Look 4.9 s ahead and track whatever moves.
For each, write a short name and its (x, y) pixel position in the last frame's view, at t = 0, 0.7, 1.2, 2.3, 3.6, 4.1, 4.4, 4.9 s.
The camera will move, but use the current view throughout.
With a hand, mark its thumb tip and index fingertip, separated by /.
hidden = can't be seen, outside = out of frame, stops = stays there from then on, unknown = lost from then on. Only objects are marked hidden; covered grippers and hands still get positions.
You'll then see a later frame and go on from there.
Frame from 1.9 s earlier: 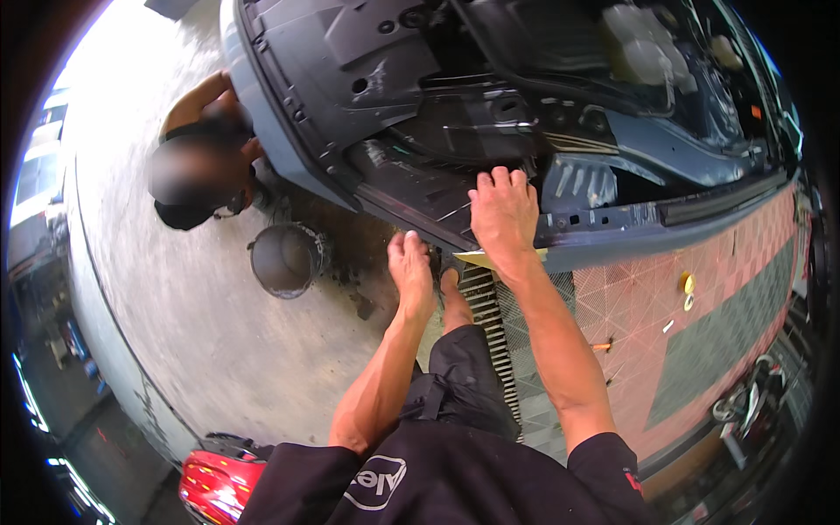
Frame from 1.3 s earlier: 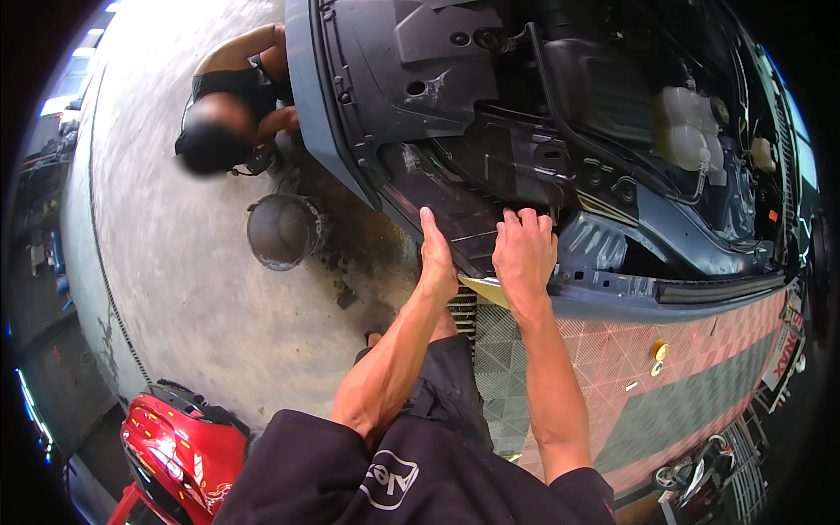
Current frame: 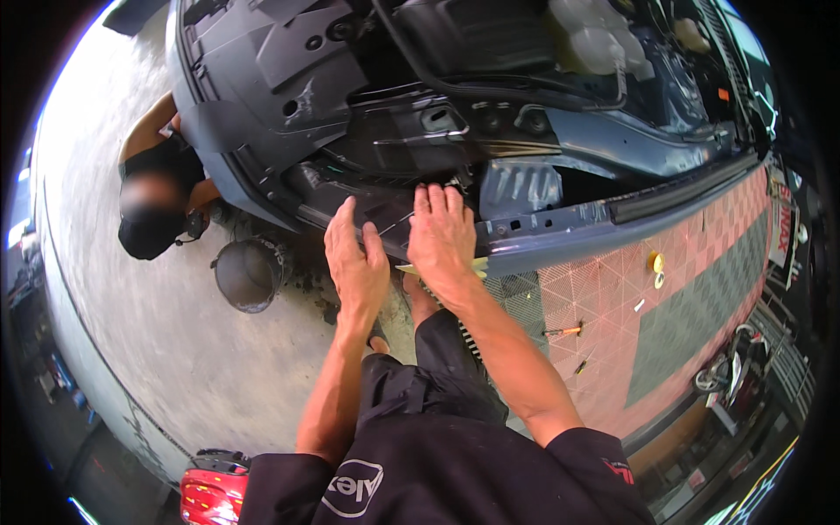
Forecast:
left hand: (368, 227)/(349, 201) (393, 215)/(403, 183) (388, 211)/(399, 186) (346, 432)/(344, 424) (394, 523)/(396, 514) outside/(390, 519) outside/(384, 521) outside/(379, 524)
right hand: (417, 219)/(423, 187) (415, 220)/(416, 189) (405, 283)/(405, 257) (460, 456)/(463, 444) (486, 521)/(484, 519) outside/(473, 521) outside outside

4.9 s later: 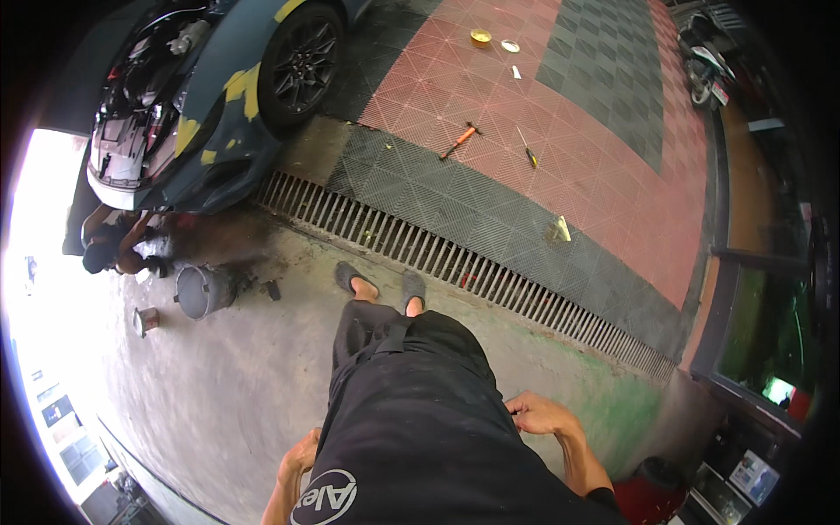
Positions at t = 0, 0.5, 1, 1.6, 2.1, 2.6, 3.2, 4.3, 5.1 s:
brownish metal putty spreader: (553, 234) (553, 234) (553, 234) (553, 234) (553, 234) (553, 234) (553, 234) (539, 242) (577, 235)
dark metal putty spreader with pale edge: (562, 228) (562, 228) (562, 228) (562, 228) (562, 228) (562, 228) (562, 228) (561, 230) (604, 223)
left hand: (341, 440)/(345, 445) (347, 427)/(352, 428) (340, 433)/(344, 434) (352, 305)/(349, 305) (517, 313)/(508, 305) (563, 237)/(554, 237) (545, 232)/(533, 232) (538, 244)/(533, 238) (574, 230)/(569, 230)
right hand: (507, 424)/(492, 425) (517, 402)/(513, 405) (487, 427)/(490, 426) (507, 457)/(498, 455) (589, 381)/(583, 383) (622, 288)/(621, 287) (577, 264)/(577, 267) (553, 248)/(563, 242) (591, 237)/(587, 239)

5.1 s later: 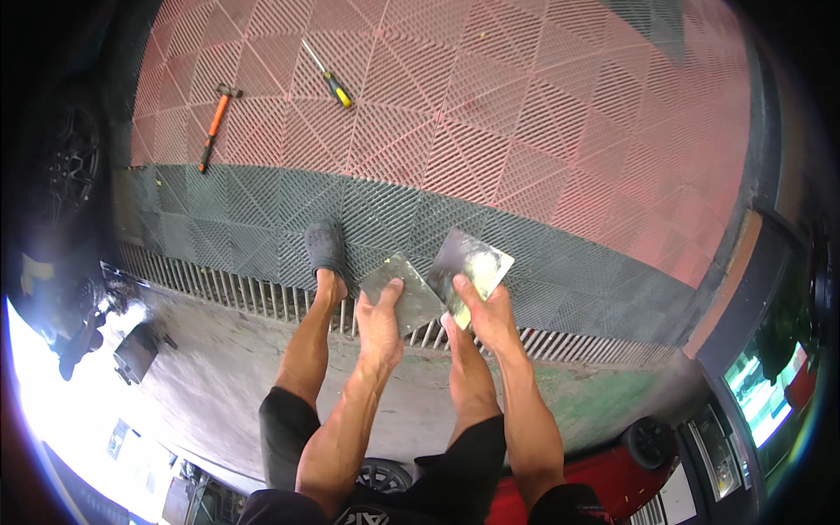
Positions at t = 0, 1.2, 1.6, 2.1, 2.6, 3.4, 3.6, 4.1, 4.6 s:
brownish metal putty spreader: (403, 294) hidden hidden hidden hidden outside outside outside outside
dark metal putty spreader with pale edge: (469, 273) hidden hidden hidden hidden outside hidden hidden hidden

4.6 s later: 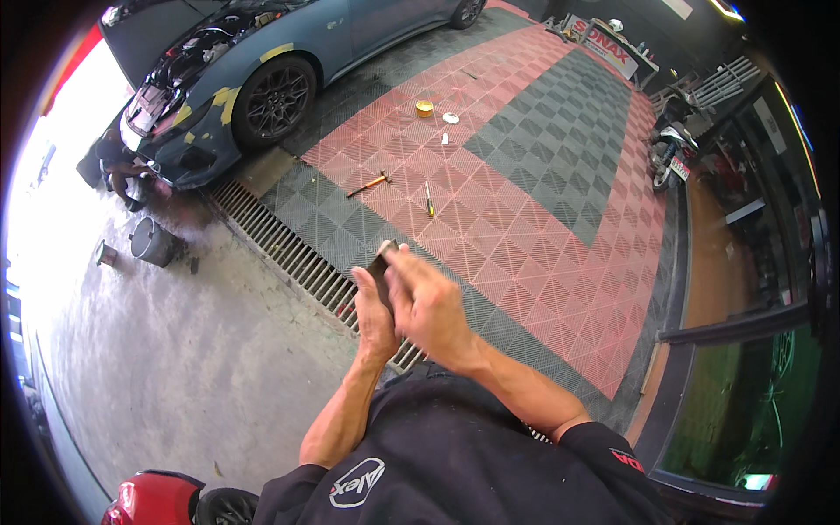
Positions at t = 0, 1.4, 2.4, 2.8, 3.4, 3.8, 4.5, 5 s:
brownish metal putty spreader: (378, 273) (358, 277) (369, 257) (397, 308) (384, 287) (440, 333) (479, 330) (485, 329)
dark metal putty spreader with pale edge: (390, 252) (379, 322) (378, 277) (409, 225) (379, 328) (515, 246) (528, 273) (529, 265)
left hand: (349, 271)/(394, 249) (292, 267)/(349, 232) (346, 252)/(383, 241) (380, 284)/(394, 279) (386, 285)/(407, 285) (432, 311)/(430, 302) (474, 307)/(466, 283) (475, 304)/(463, 275)
right hand: (389, 281)/(390, 256) (379, 329)/(368, 301) (375, 284)/(375, 258) (404, 236)/(401, 224) (388, 356)/(370, 337) (549, 185)/(474, 194) (593, 238)/(474, 242) (580, 213)/(475, 236)

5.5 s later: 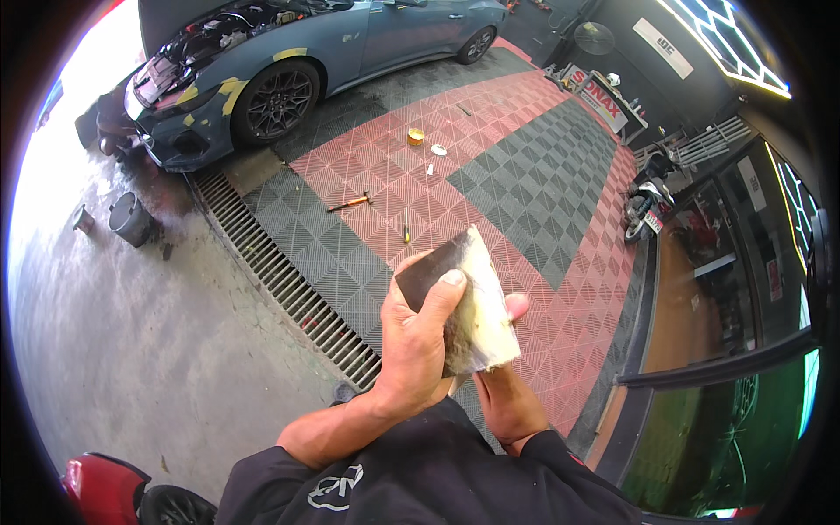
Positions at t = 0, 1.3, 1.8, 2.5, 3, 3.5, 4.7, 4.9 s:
brownish metal putty spreader: (461, 302) (399, 259) (407, 266) (399, 247) (399, 320) hidden (441, 175) (371, 166)
dark metal putty spreader with pale edge: hidden (470, 263) (471, 257) (436, 307) (469, 264) (446, 278) (442, 173) (480, 176)
left hand: (462, 275)/(466, 256) (390, 245)/(381, 235) (390, 248)/(379, 236) (392, 231)/(382, 220) (400, 293)/(407, 299) (445, 306)/(446, 305) (432, 156)/(438, 167) (371, 159)/(367, 167)
right hand: (511, 276)/(450, 271) (481, 255)/(468, 228) (483, 250)/(468, 226) (439, 277)/(429, 259) (486, 248)/(469, 247) (442, 244)/(436, 238) (464, 193)/(461, 174) (481, 177)/(480, 178)

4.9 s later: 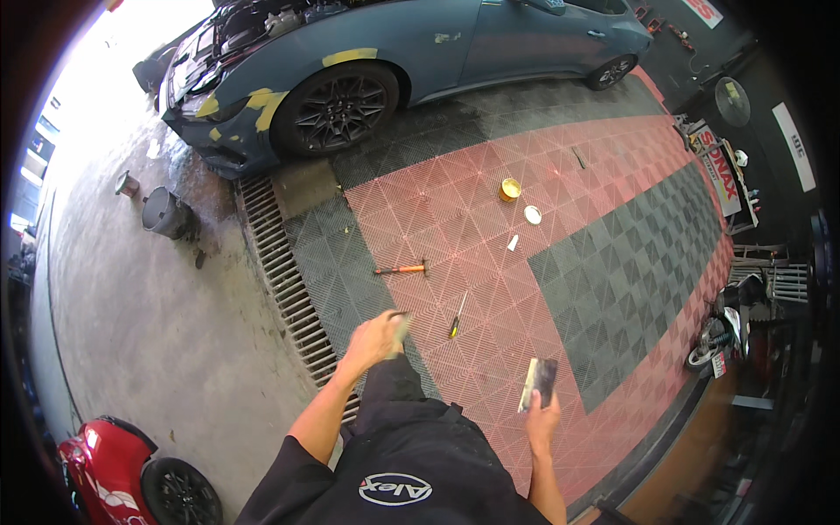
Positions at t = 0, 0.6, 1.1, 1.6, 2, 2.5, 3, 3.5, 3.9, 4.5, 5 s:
brownish metal putty spreader: (400, 331) (368, 268) (383, 272) (496, 194) (497, 200) (500, 195) (500, 195) (498, 192) (496, 193) (516, 200) (516, 212)
dark metal putty spreader with pale edge: (538, 385) (568, 299) (574, 205) (527, 191) (511, 187) (507, 194) (507, 194) (508, 196) (522, 197) (535, 211) (515, 211)
left hand: (402, 327)/(398, 323) (371, 251)/(377, 263) (385, 250)/(367, 261) (489, 185)/(488, 191) (488, 192)/(489, 199) (491, 188)/(492, 195) (493, 188)/(492, 193) (496, 187)/(491, 192) (492, 187)/(488, 191) (514, 194)/(513, 197) (513, 206)/(515, 215)
right hand: (536, 390)/(538, 384) (571, 305)/(569, 305) (574, 205)/(576, 208) (531, 191)/(531, 193) (511, 188)/(512, 190) (507, 192)/(508, 195) (509, 191)/(509, 195) (511, 195)/(510, 199) (525, 198)/(526, 199) (537, 219)/(531, 206) (532, 208)/(517, 215)

